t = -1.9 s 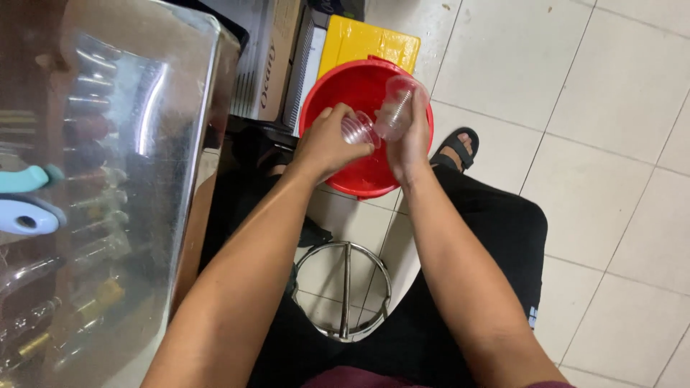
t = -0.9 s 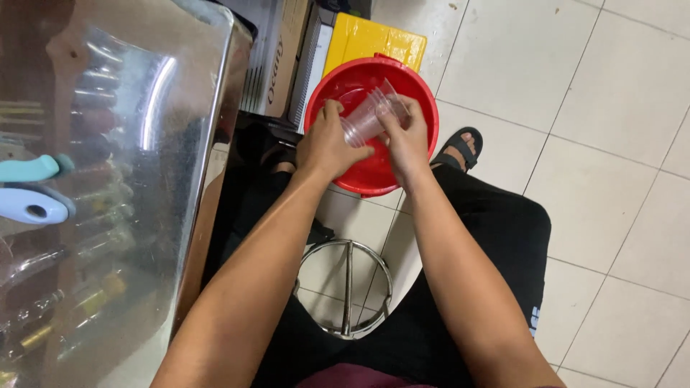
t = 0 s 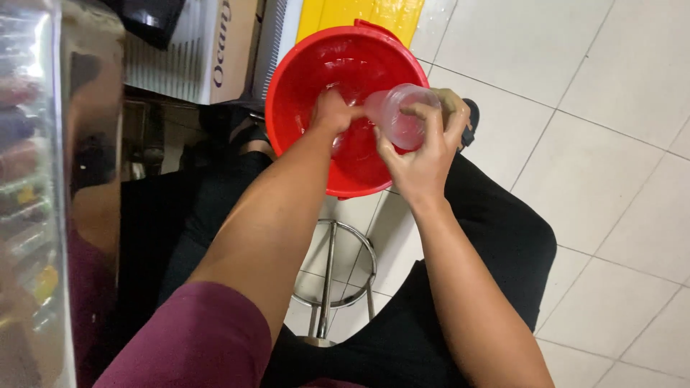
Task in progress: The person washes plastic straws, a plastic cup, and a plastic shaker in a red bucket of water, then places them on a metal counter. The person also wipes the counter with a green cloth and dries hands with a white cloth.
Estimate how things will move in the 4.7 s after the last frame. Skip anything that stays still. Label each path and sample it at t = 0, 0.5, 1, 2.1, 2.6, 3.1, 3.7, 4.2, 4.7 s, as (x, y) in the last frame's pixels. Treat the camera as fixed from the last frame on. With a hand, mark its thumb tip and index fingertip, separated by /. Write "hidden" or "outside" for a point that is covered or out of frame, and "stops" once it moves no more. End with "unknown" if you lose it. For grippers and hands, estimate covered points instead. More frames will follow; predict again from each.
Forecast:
stack of clear plastic cups: (401, 114) (406, 107) (404, 109) (406, 113) (406, 115) (410, 110) (409, 106) stops
stack of clear plastic cups: (339, 127) (339, 125) (340, 122) hidden (363, 122) (339, 144) (336, 141) (336, 137) (342, 137)
left hand: (375, 116)/(352, 108) (354, 136)/(311, 91) (347, 134)/(332, 104) (345, 98)/(351, 82) (366, 122)/(363, 119) (384, 112)/(345, 113) (368, 98)/(344, 112) (366, 99)/(348, 112) (374, 119)/(370, 94)
right hand: (376, 124)/(407, 109) (387, 117)/(419, 106) (384, 116)/(418, 108) (387, 123)/(413, 111) (380, 120)/(414, 116) (384, 113)/(420, 109) (384, 110)/(420, 105) (384, 109)/(418, 105) (411, 105)/(458, 84)

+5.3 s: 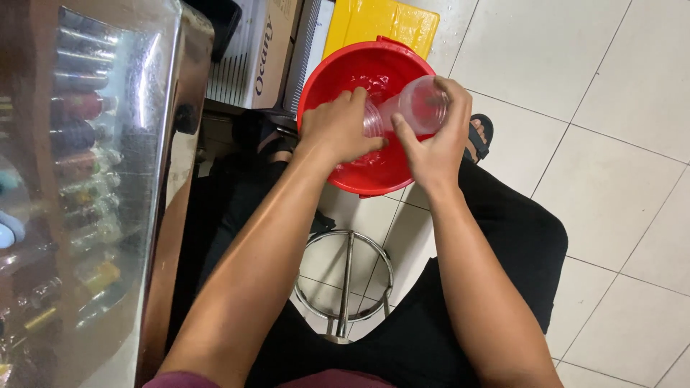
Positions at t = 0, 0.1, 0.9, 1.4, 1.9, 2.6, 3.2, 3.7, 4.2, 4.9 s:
stack of clear plastic cups: (414, 108) (410, 109) (364, 134) (374, 120) (371, 120) (413, 104) (379, 120) (386, 117) stops
left hand: (381, 145)/(364, 100) (385, 148)/(380, 94) (344, 83)/(389, 119) (361, 82)/(357, 93) (354, 103)/(371, 116) (324, 89)/(351, 96) (319, 94)/(368, 97) (310, 104)/(365, 101) (317, 107)/(359, 106) (306, 113)/(342, 116)
right hand: (396, 114)/(438, 77) (405, 109)/(445, 75) (353, 149)/(386, 79) (390, 111)/(388, 89) (393, 109)/(383, 96) (388, 114)/(409, 77) (339, 153)/(384, 102) (344, 146)/(394, 104) stops

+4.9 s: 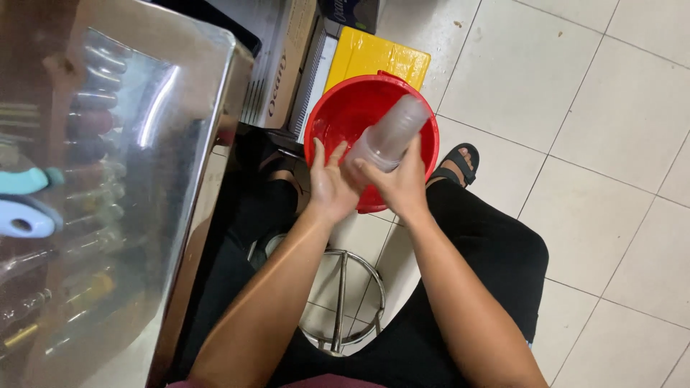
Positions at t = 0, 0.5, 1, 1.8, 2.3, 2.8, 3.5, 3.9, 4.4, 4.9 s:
stack of clear plastic cups: (388, 137) (402, 137) (349, 160) (345, 196) (338, 188) (362, 161) (348, 294) outside outside outside
left hand: (315, 134)/(346, 138) (299, 166)/(304, 168) (321, 180)/(320, 180) (365, 223)/(327, 182) (333, 192)/(327, 167) (318, 163)/(301, 156) (332, 327)/(289, 287) outside outside outside
right hand: (352, 161)/(394, 128) (374, 142)/(396, 129) (324, 194)/(348, 167) (339, 182)/(356, 190) (354, 195)/(379, 179) (364, 166)/(364, 139) (311, 311)/(348, 253) outside outside outside

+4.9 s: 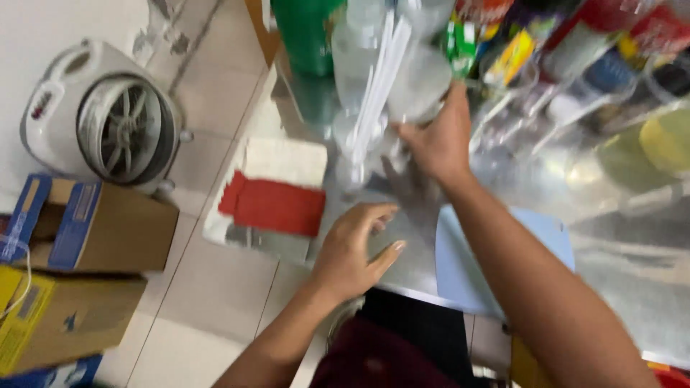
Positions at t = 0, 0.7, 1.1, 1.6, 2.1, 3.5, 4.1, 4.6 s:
left hand: (401, 243)/(395, 208) (391, 236)/(389, 217) (392, 270)/(386, 265) outside outside outside outside outside
right hand: (392, 123)/(441, 80) (660, 255)/(668, 263) outside outside outside outside outside outside

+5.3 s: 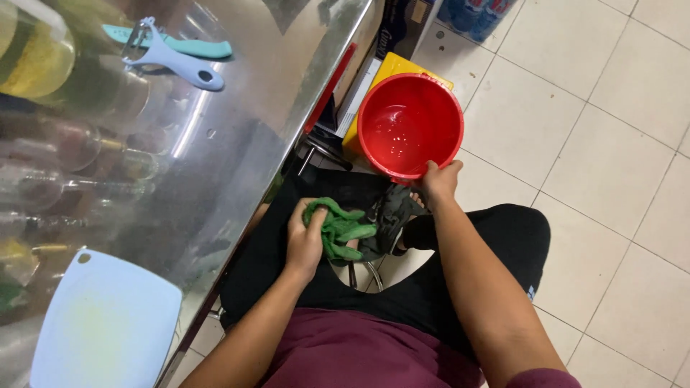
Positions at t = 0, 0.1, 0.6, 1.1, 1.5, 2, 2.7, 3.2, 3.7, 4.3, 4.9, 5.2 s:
red plastic bucket: (411, 126) (410, 126) (412, 133) (429, 171) (453, 177) (455, 194) (384, 219) (360, 199) (361, 198) (349, 236) stops
green cloth: (339, 228) (339, 230) (324, 256) (314, 273) (328, 267) (343, 276) (336, 213) (320, 241) (312, 257) (316, 278) (276, 317) (257, 349)
left hand: (322, 207)/(327, 210) (325, 211)/(329, 213) (307, 234)/(311, 231) (297, 255)/(305, 251) (311, 243)/(318, 244) (332, 250)/(341, 250) (341, 217)/(317, 197) (315, 245)/(310, 231) (305, 232)/(302, 232) (316, 281)/(313, 243) (247, 348)/(203, 285) (174, 360)/(145, 317)
right hand: (427, 156)/(442, 158) (427, 157)/(441, 159) (428, 170)/(438, 166) (445, 207)/(455, 200) (464, 219)/(475, 212) (466, 237)/(477, 233) (419, 233)/(417, 230) (395, 214)/(394, 206) (384, 207)/(403, 193) (328, 265)/(330, 225) (308, 305)/(310, 296) (341, 314)/(345, 313)

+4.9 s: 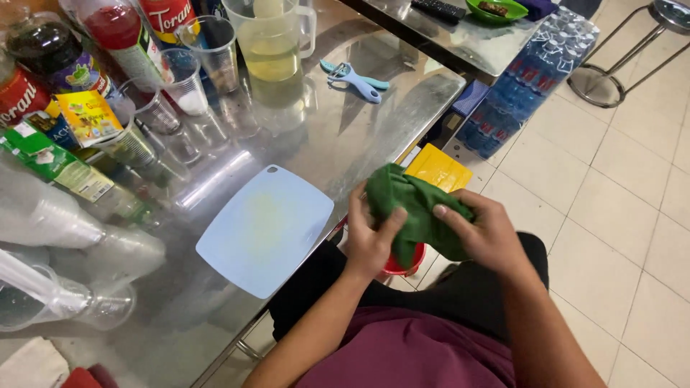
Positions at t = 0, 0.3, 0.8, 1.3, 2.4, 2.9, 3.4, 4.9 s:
green cloth: (416, 212) (419, 211) (460, 245) (359, 296) hidden hidden hidden hidden
left hand: (407, 215)/(375, 181) (377, 198)/(363, 171) (385, 244)/(379, 216) (298, 319)/(282, 297) (200, 296)/(179, 289) (94, 295)/outside (0, 277)/outside outside
right hand: (435, 212)/(434, 209) (476, 196)/(475, 200) (482, 201)/(440, 178) (374, 264)/(338, 216) unknown

